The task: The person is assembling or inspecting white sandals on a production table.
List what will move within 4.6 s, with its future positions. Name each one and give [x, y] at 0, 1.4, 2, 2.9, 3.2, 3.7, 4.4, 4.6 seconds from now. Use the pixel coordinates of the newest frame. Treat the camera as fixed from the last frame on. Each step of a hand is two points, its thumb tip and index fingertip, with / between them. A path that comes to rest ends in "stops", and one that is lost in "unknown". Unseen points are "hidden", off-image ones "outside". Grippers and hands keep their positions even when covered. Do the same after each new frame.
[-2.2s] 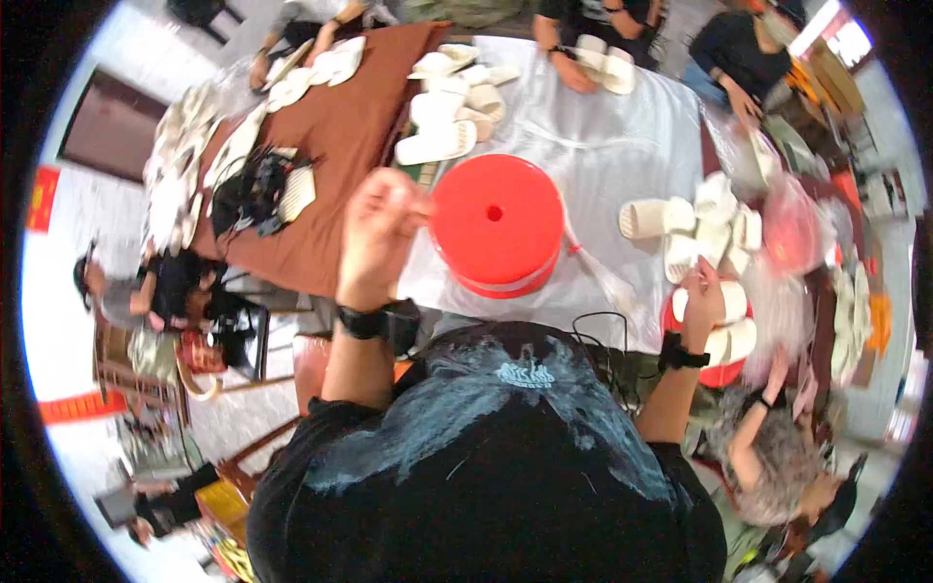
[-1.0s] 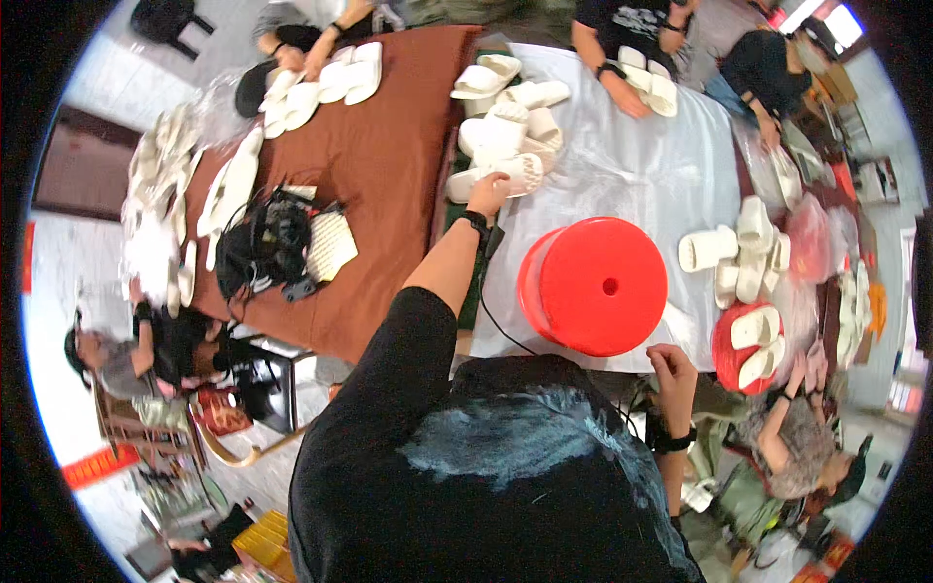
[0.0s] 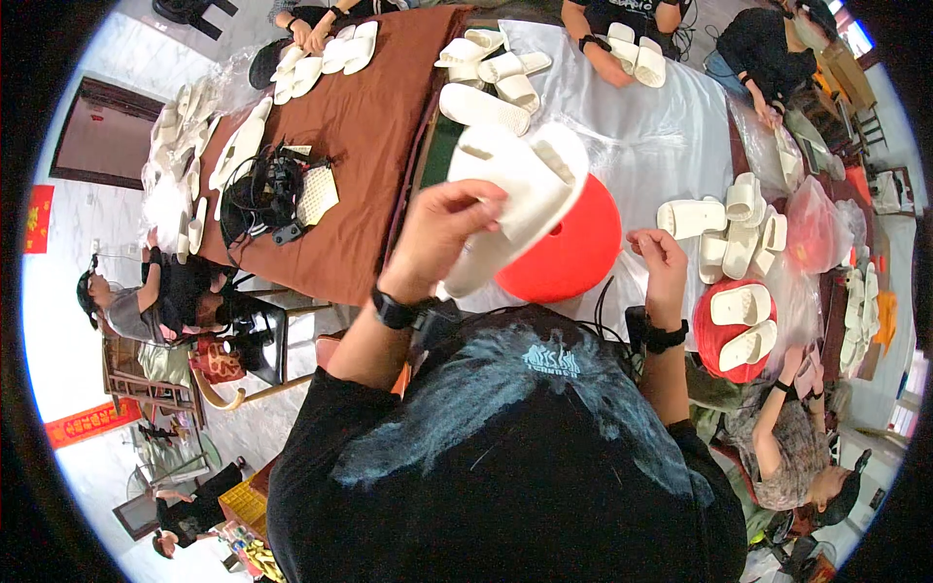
white slide sandal: [485, 211] [519, 224] stops
white slide sandal: [544, 178] [575, 234] [559, 232] stops
thin clear plastic tie: hidden hidden hidden [541, 315] [534, 267] [534, 265] [522, 187] [521, 186]
left hand: [496, 207]/[502, 199] [499, 278]/[492, 235] [477, 274]/[477, 246] [515, 315]/[535, 308] [489, 251]/[499, 250] [481, 253]/[490, 249] [500, 165]/[494, 168] [512, 164]/[507, 166]
right hand: [642, 238]/[635, 236] [615, 225]/[616, 219] [571, 350]/[573, 342] [560, 328]/[562, 323] [576, 290]/[582, 293] [580, 283]/[589, 290] [551, 237]/[559, 237] [554, 242]/[561, 239]

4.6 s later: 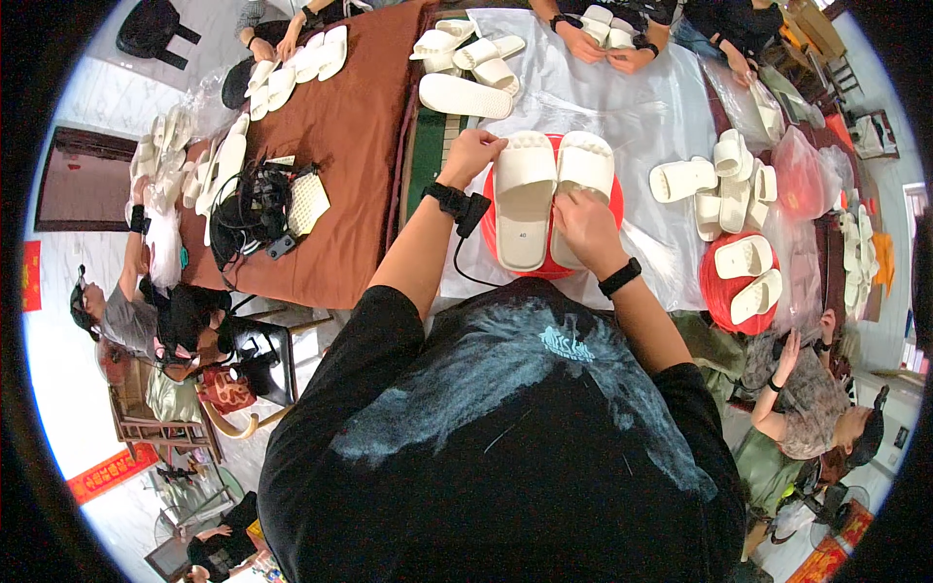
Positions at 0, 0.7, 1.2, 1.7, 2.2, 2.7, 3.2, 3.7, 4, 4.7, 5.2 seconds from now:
thin clear plastic tie: [517, 163] [514, 162] [503, 191] [504, 199] [505, 194] [506, 190] [507, 184] [503, 183] [504, 182] stops
left hand: [504, 143]/[499, 147] [487, 137]/[482, 140] [461, 163]/[460, 165] [460, 175]/[460, 179] [486, 144]/[483, 146] [505, 130]/[497, 127] [475, 147]/[469, 145] [466, 165]/[461, 165] [466, 167]/[462, 164] [474, 160]/[469, 157] [494, 133]/[487, 129]
right hand: [558, 213]/[564, 210] [555, 211]/[558, 207] [564, 244]/[565, 241] [563, 230]/[571, 230] [554, 216]/[554, 212] [559, 219]/[557, 214] [558, 248]/[567, 245] [559, 208]/[569, 211] [557, 220]/[565, 220] [552, 211]/[560, 209] [541, 205]/[553, 204]

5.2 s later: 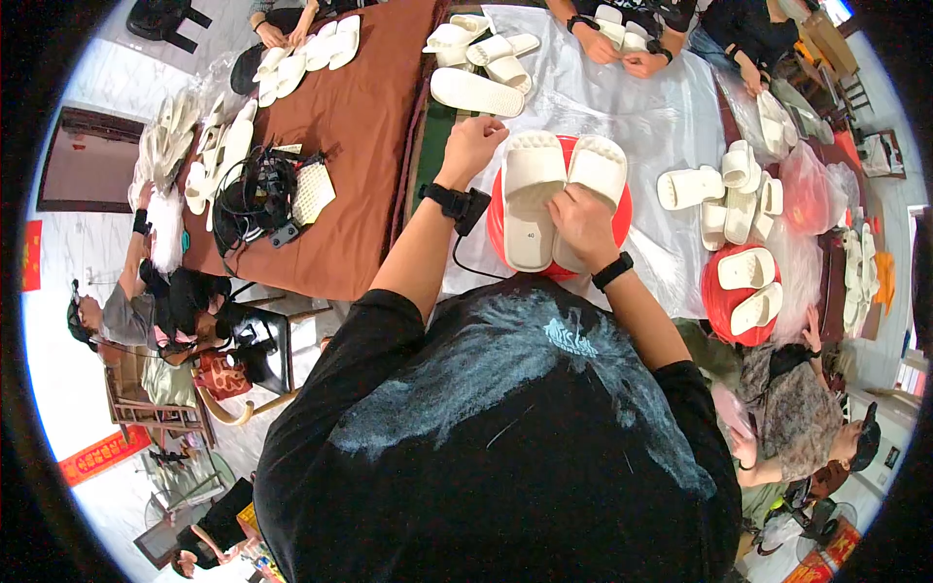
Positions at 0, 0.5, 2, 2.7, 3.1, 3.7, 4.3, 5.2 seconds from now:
white slide sandal: [532, 198] [532, 198] [530, 185] [530, 198] [536, 218] stops
thin clear plastic tie: [517, 176] [517, 178] [560, 217] [541, 193] hidden hidden hidden hidden
left hand: [505, 132]/[498, 127] [501, 158]/[496, 153] [532, 237]/[548, 220] [513, 198]/[510, 191] [496, 145]/[490, 143] [555, 133]/[556, 131] [575, 136]/[579, 115] [595, 143]/[601, 137]
right hand: [549, 206]/[561, 206] [540, 225]/[550, 224] [575, 236]/[573, 230] [566, 208]/[571, 206] [559, 205]/[564, 201] [568, 214]/[564, 205] stops

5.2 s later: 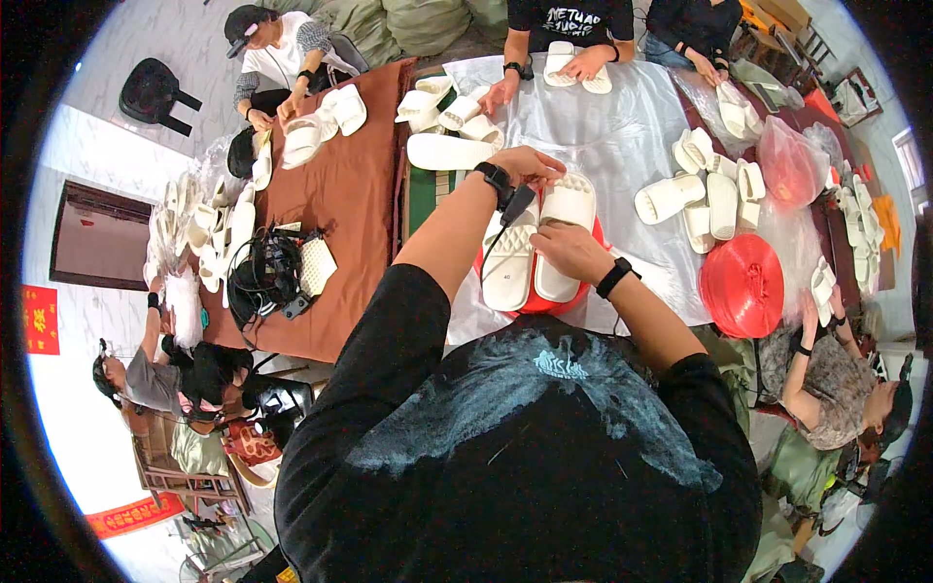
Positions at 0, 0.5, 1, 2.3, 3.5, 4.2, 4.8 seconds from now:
white slide sandal: [566, 222] [566, 221] [565, 260] stops
thin clear plastic tie: hidden hidden [565, 170] [531, 180] stops
left hand: [560, 178]/[566, 171] [562, 176]/[565, 171] [559, 171]/[560, 167] [524, 178]/[526, 180] stops
right hand: [544, 250]/[544, 246] [544, 248]/[541, 243] [578, 167]/[582, 152] [536, 177]/[539, 176] stops

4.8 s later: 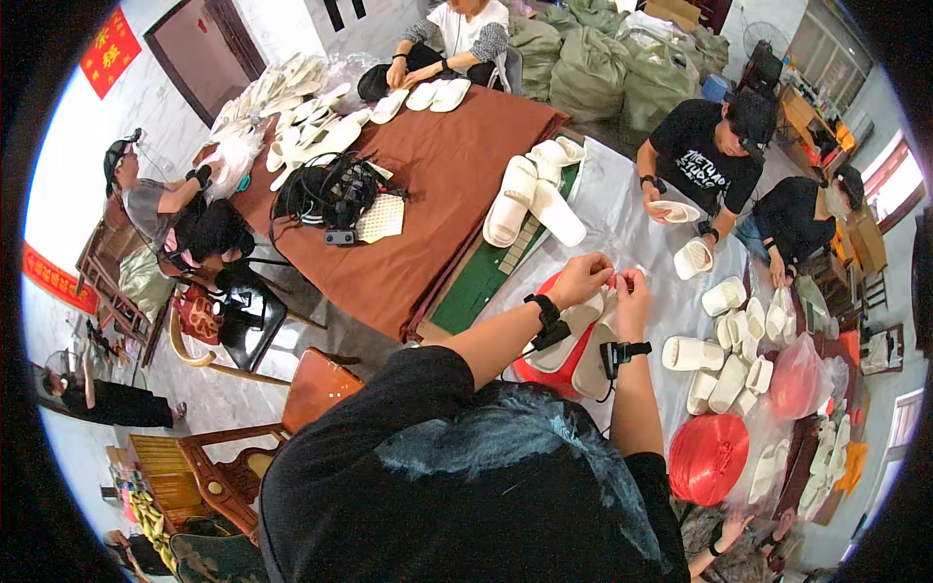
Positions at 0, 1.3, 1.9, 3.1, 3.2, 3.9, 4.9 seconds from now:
white slide sandal: [566, 332] [566, 332] [566, 332] [566, 332] [566, 332] [617, 308] [723, 441]
white slide sandal: [598, 354] [598, 354] [598, 354] [598, 354] [598, 354] [652, 332] [712, 476]
left hand: [610, 270]/[609, 272] [609, 266]/[607, 268] [607, 266]/[606, 267] [599, 252]/[600, 255] [598, 249]/[600, 253] [288, 157]/[299, 170] [597, 319]/[598, 324]
right hand: [619, 277]/[620, 277] [618, 278]/[618, 277] [617, 278]/[618, 277] [625, 277]/[625, 272] [632, 292]/[631, 287] [603, 325]/[621, 321] [656, 354]/[650, 334]

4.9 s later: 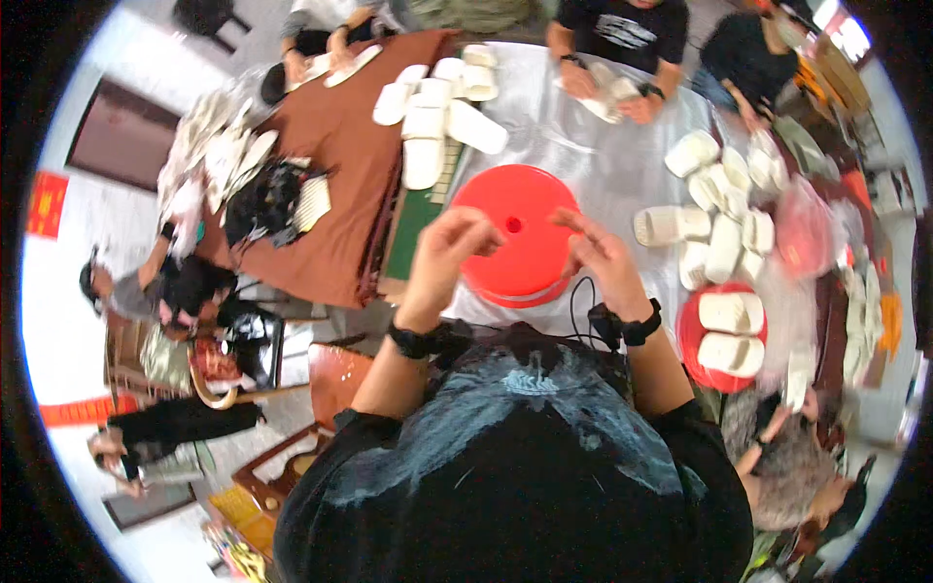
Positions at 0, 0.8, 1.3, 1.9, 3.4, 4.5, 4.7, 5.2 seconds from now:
white slide sandal: [424, 122] [424, 122] [424, 122] [441, 130] [496, 214] [473, 217] stops
white slide sandal: [423, 160] [423, 160] [421, 148] [386, 176] [443, 235] stops
left hand: [483, 224]/[489, 228] [426, 195]/[426, 200] [422, 173]/[424, 183] [381, 210]/[384, 196] [490, 168]/[494, 140] [499, 289]/[518, 269] [502, 291]/[506, 284] [495, 285]/[496, 284]
right hand: [584, 238]/[574, 217] [568, 260]/[567, 267] [581, 286]/[576, 294] [556, 222]/[548, 230] [609, 194]/[617, 182] [527, 281]/[537, 281] [514, 293]/[521, 290] [537, 321]/[547, 322]

